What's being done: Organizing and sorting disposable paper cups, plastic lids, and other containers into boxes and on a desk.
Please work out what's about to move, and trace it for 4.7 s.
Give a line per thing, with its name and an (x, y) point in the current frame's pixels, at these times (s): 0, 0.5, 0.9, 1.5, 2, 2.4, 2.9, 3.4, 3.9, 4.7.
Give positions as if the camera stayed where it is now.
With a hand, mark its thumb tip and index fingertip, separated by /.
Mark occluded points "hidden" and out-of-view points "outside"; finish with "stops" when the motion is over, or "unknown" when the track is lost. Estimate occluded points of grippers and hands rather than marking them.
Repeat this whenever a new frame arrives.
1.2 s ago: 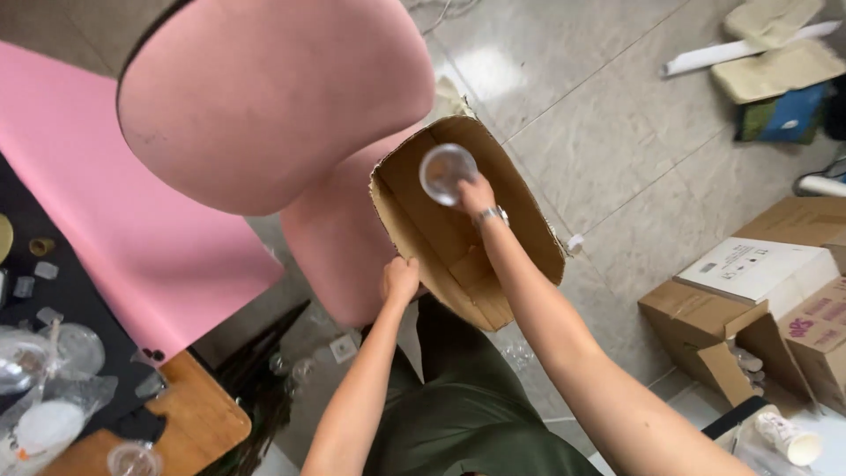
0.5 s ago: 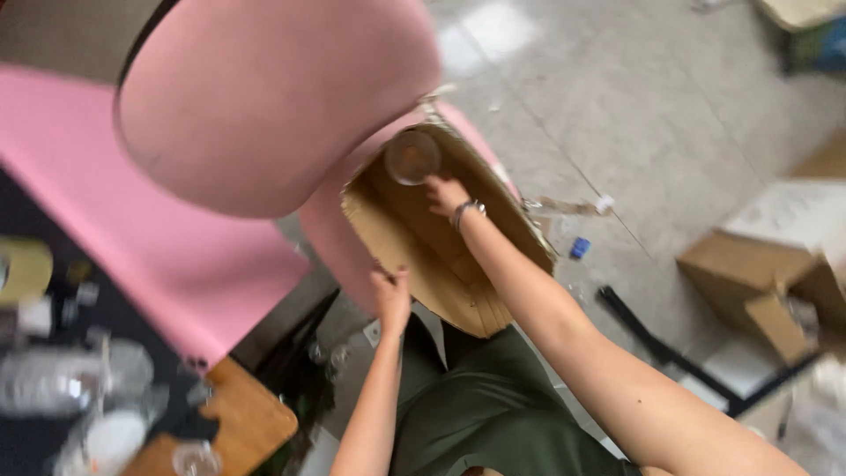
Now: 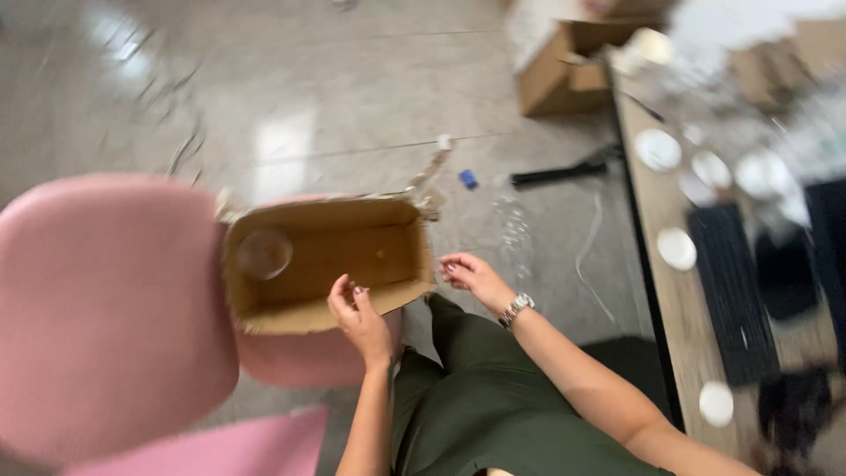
tall clear plastic cups, nested: hidden (707, 64) (707, 64) (714, 62) (700, 104) (709, 116) (641, 179) (506, 325) (389, 307) (320, 263)
wide clear plastic cup: hidden (699, 73) (699, 73) (706, 68) (708, 112) (716, 125) (652, 187) (519, 337) (426, 366) (396, 364)
left hand: (355, 290)/(343, 278) (548, 276)/(555, 271) (620, 228)/(620, 226) (704, 68)/(651, 91) (648, 115)/(635, 122) (659, 106)/(650, 104) (673, 228)/(574, 173) (487, 318)/(448, 286) (388, 354)/(394, 306) (363, 368)/(350, 326)
right hand: (450, 268)/(442, 259) (601, 290)/(593, 276) (693, 250)/(683, 239) (717, 198)/(712, 189) (737, 124)/(726, 129) (743, 129)/(715, 131) (634, 169)/(606, 191) (508, 287)/(457, 263) (392, 248)/(393, 262) (330, 194)/(330, 210)

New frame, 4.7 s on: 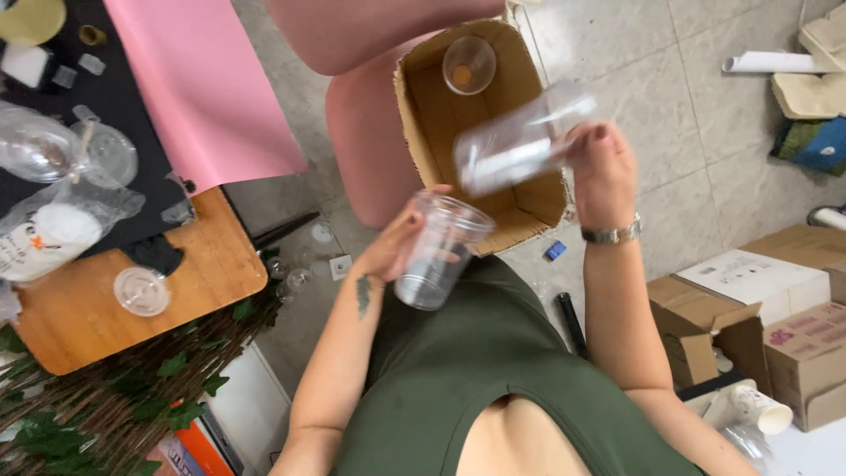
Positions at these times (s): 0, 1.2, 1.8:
small clear plastic cup: (468, 66) (469, 69) (550, 120)
tall clear plastic cups, nested: (522, 140) (466, 55) (471, 126)
wide clear plastic cup: (439, 251) (371, 244) (396, 218)
left hand: (422, 216)/(448, 187) (325, 254)/(356, 214) (354, 188)/(413, 167)
right hand: (599, 130)/(578, 134) (464, 88)/(466, 93) (531, 154)/(540, 138)

